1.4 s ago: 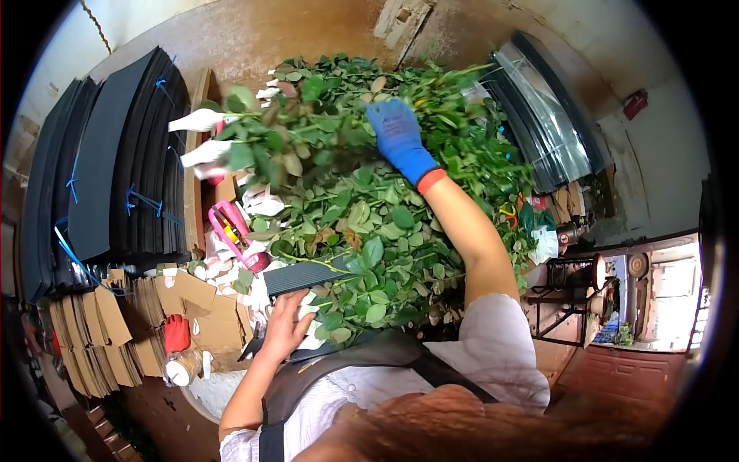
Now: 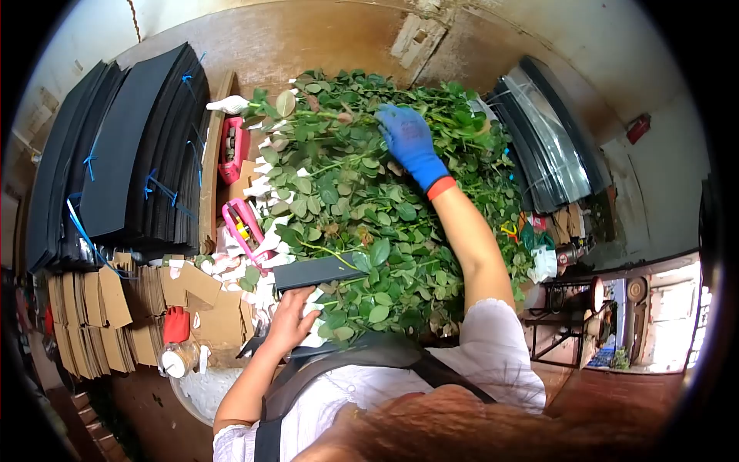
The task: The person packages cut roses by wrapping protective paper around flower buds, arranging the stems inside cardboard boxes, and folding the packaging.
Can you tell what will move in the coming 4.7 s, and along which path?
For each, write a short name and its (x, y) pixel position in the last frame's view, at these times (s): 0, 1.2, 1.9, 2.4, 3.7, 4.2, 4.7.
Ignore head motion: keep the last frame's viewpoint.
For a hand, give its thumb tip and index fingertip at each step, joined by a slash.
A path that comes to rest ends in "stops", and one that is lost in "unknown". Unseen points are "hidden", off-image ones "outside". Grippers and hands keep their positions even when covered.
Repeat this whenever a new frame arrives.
pale pink rose: (341, 117) (363, 276) (326, 281) (323, 278) (320, 279) stops
white mesh bud sleeve: (229, 105) (317, 284) (306, 290) (266, 308) hidden hidden hidden
white mesh bud sleeve: hidden hidden hidden (295, 316) (295, 316) (265, 330) hidden
white mesh bud sleeve: hidden hidden hidden (300, 330) (300, 330) (300, 330) (235, 344)
left hand: (318, 314)/(313, 289) (316, 313)/(307, 294) (308, 299)/(298, 294) (255, 308)/(260, 313) (288, 320)/(276, 321) (278, 325)/(270, 330) (248, 330)/(248, 339)
right hand: (384, 123)/(382, 110) (449, 275)/(440, 254) (329, 299)/(327, 282) (333, 292)/(338, 281) (329, 302)/(335, 280) (334, 324)/(329, 281) (337, 317)/(334, 278)

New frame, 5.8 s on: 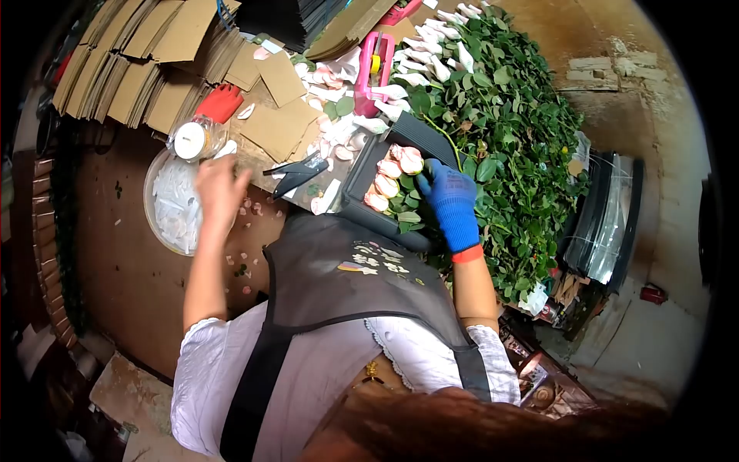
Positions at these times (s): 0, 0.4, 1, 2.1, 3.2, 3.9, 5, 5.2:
pale pink rose: (411, 162) (464, 168) (446, 165) (419, 157) stops
pale pink rose: (376, 201) hidden hidden (377, 201) (421, 207) (416, 208) (406, 204) (404, 204)
left hand: (247, 171)/(232, 162) (438, 179)/(440, 170) (433, 185)/(427, 169) (378, 210)/(365, 189) (411, 204)/(425, 192) (406, 211)/(417, 200) (400, 219)/(399, 211) (403, 218)/(403, 206)
right hand: (417, 178)/(429, 168) (456, 187)/(460, 181) (445, 185)/(451, 176) (396, 211)/(399, 207) (414, 214)/(421, 201) (413, 218)/(419, 202) (408, 211)/(417, 206) (405, 212)/(416, 208)

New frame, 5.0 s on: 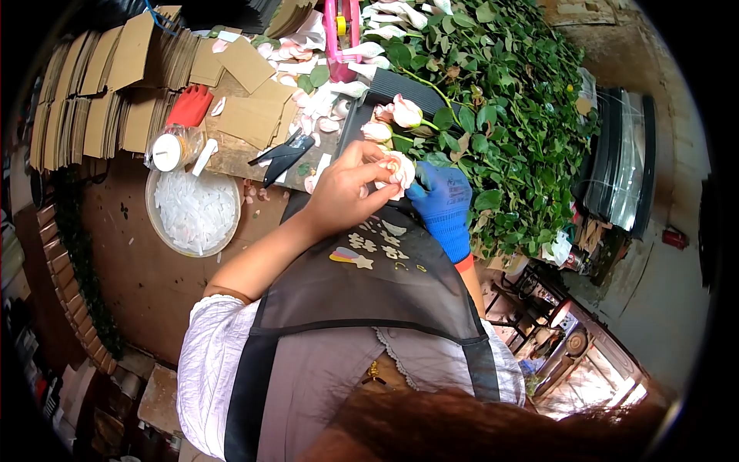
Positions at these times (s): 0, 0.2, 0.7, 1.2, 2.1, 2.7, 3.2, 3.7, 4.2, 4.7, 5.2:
pale pink rose: (408, 113) (408, 113) (408, 113) (408, 113) (408, 113) (408, 113) (408, 113) (408, 113) (405, 115) (400, 115) (388, 116)
pale pink rose: (397, 171) (396, 172) (372, 171) stops
pale pink rose: (375, 152) (375, 152) (375, 152) (375, 152) (401, 153) (373, 154) stops
left hand: (392, 190)/(390, 181) (395, 188)/(393, 175) (306, 134)/(287, 110) (339, 152)/(339, 128) (371, 177)/(364, 120) (379, 159)/(366, 115) (379, 162)/(376, 123) (383, 151)/(380, 131) (381, 148)/(374, 123) (387, 135)/(378, 117) (385, 138)/(373, 122)
right hand: (403, 177)/(413, 170) (399, 178)/(412, 172) (393, 181)/(400, 174) (390, 184)/(401, 179) (406, 159)/(405, 144) (388, 166)/(394, 151) (398, 149)/(403, 142) (410, 148)/(422, 131) (398, 135)/(411, 132) (404, 151)/(411, 140) (410, 143)/(406, 115)

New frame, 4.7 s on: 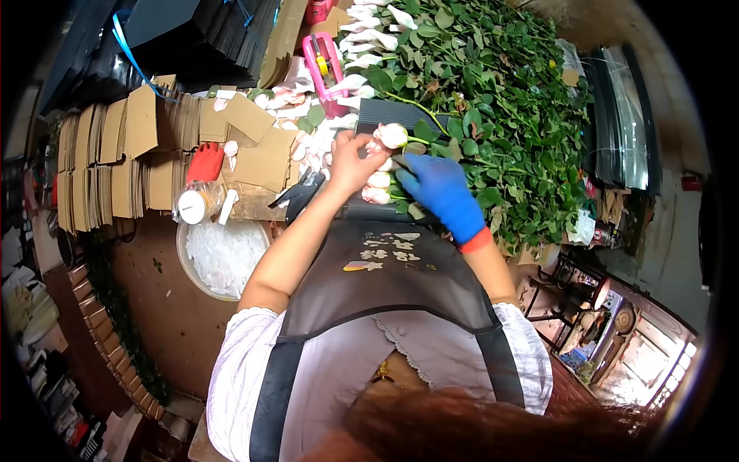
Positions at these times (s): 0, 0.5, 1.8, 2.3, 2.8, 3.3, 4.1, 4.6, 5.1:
brown cardboard piece: (263, 162) (263, 162) (263, 162) (263, 162) (263, 162) (269, 159) (392, 177) (390, 176) (393, 160)
pale pink rose: (394, 136) (382, 140) (378, 138) (378, 138) (378, 138) (378, 138) hidden hidden hidden
left hand: (385, 157)/(374, 142) (384, 160)/(371, 148) (382, 157)/(364, 142) (375, 177)/(353, 141) (321, 164)/(304, 143) (261, 186)/(275, 150) (351, 149)/(350, 126) (380, 197)/(398, 143) (391, 163)/(396, 142)
right hand: (402, 169)/(406, 158) (407, 161)/(396, 136) (458, 190)/(451, 172) (394, 199)/(397, 190) (396, 195)/(393, 183) (398, 201)/(393, 183) (408, 166)/(404, 170) (420, 208)/(424, 214) (411, 200)/(421, 168)

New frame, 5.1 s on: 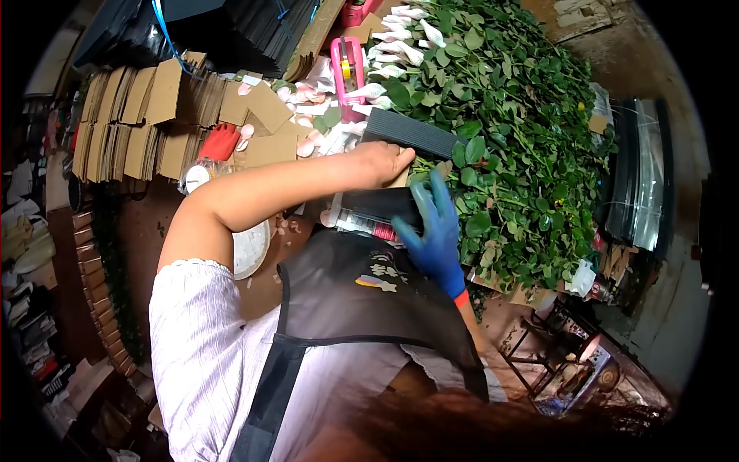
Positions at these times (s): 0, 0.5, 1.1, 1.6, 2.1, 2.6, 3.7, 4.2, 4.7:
black plier stapler: hidden hidden hidden (301, 192) (329, 167) (333, 176) (320, 171) (340, 137) (321, 152)
brown cardboard piece: (396, 174) (391, 152) hidden hidden hidden hidden hidden hidden hidden
left hand: (392, 176)/(402, 157) (376, 195)/(395, 185) (382, 203)/(391, 193) (308, 197)/(297, 172) (323, 189)/(338, 160) (329, 193)/(329, 175) (319, 186)/(319, 183) (338, 125)/(339, 122) (332, 179)/(320, 144)
right hand: (401, 217)/(415, 187) (407, 176)/(415, 168) (403, 182)/(394, 168) (398, 200)/(392, 175) (399, 200)/(392, 172) (400, 199)/(393, 172) (401, 200)/(390, 171) (400, 200)/(389, 171) (346, 233)/(368, 174)

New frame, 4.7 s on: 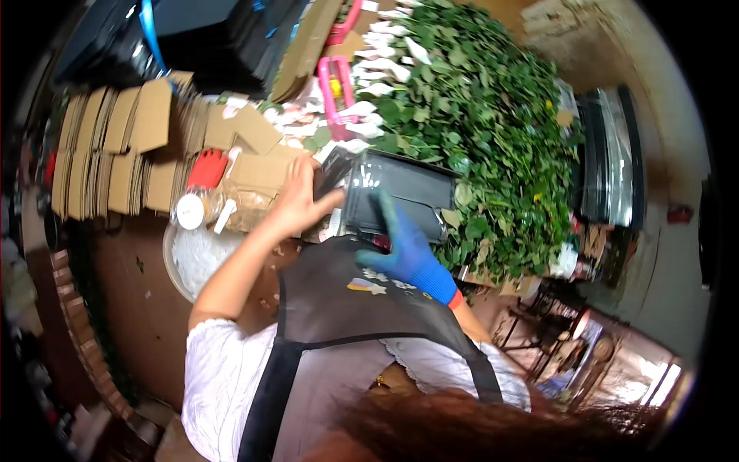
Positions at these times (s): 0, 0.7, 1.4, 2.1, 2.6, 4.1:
black plier stapler: (331, 173) (479, 199) (437, 230) (313, 170) (318, 186) (318, 186)
left hand: (341, 199)/(325, 165) (411, 226)/(430, 192) (411, 222)/(430, 193) (330, 197)/(314, 158) (350, 133)/(337, 115) (385, 187)/(365, 188)
right hand: (363, 249)/(379, 192) (469, 222)/(478, 203) (439, 255)/(454, 239) (458, 215)/(468, 196) (441, 225)/(445, 205) (434, 226)/(436, 205)

